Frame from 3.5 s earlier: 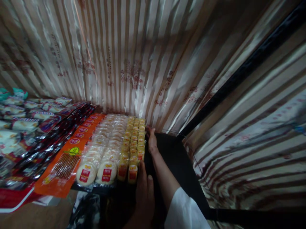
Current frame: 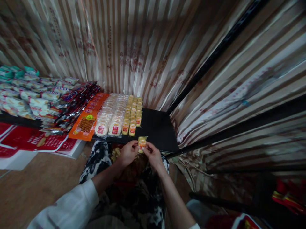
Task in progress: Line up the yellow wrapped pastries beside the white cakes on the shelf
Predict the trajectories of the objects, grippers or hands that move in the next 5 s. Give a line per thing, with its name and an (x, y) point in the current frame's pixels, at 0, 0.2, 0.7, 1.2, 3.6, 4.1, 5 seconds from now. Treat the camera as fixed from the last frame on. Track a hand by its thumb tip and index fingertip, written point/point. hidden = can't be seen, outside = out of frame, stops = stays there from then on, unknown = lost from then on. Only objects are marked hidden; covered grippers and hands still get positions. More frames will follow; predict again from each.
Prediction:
yellow wrapped pastry with red label: (142, 143) (146, 134) (140, 125) stops
left hand: (138, 147)/(140, 143) (142, 142)/(142, 135) (145, 135)/(142, 128) (143, 134)/(140, 128) (133, 151)/(133, 150) (128, 157)/(129, 155) (138, 146)/(139, 144)
right hand: (142, 148)/(142, 142) (145, 137)/(146, 134) (141, 127)/(141, 123) (141, 127)/(141, 122) unknown

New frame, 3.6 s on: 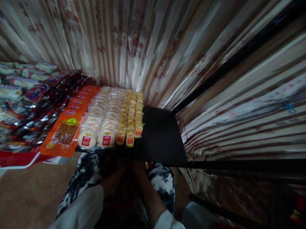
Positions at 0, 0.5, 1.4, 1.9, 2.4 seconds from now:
yellow wrapped pastry with red label: hidden hidden (147, 179) (158, 163) (162, 154)
left hand: (130, 160)/(130, 158) (124, 170)/(126, 165) (136, 166)/(138, 160) (147, 157)/(144, 147) (147, 152)/(153, 147)

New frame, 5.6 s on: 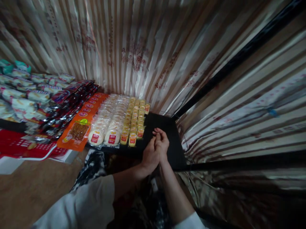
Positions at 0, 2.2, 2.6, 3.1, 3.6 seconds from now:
yellow wrapped pastry with red label: hidden hidden (127, 173) (137, 176) (142, 166)
left hand: (158, 141)/(159, 138) (126, 160)/(127, 157) (125, 172)/(126, 166) (133, 173)/(132, 163) (137, 161)/(133, 163)
right hand: (158, 133)/(157, 130) (132, 164)/(128, 159) (131, 175)/(130, 166) (143, 171)/(139, 167) (145, 170)/(147, 159)

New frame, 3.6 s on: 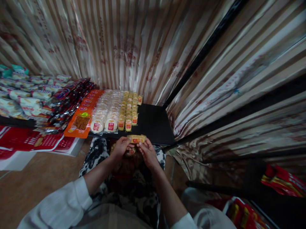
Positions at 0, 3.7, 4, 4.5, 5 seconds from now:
yellow wrapped pastry with red label: (137, 139) (140, 103) stops
left hand: (133, 138)/(130, 141) (149, 131)/(151, 129) (133, 157)/(137, 156) (133, 162)/(136, 162) (136, 153)/(137, 152)
right hand: (139, 143)/(141, 137) (148, 126)/(146, 123) (139, 153)/(135, 150) (137, 156)/(135, 153) (137, 150)/(135, 141)

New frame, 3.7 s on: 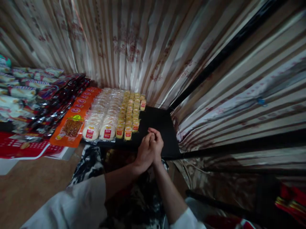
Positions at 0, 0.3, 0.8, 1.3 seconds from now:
left hand: (152, 143)/(154, 140) (132, 171)/(136, 169) (132, 175)/(135, 174) (135, 167)/(136, 165)
right hand: (151, 135)/(149, 131) (138, 166)/(134, 162) (135, 167)/(134, 163) (136, 166)/(135, 153)

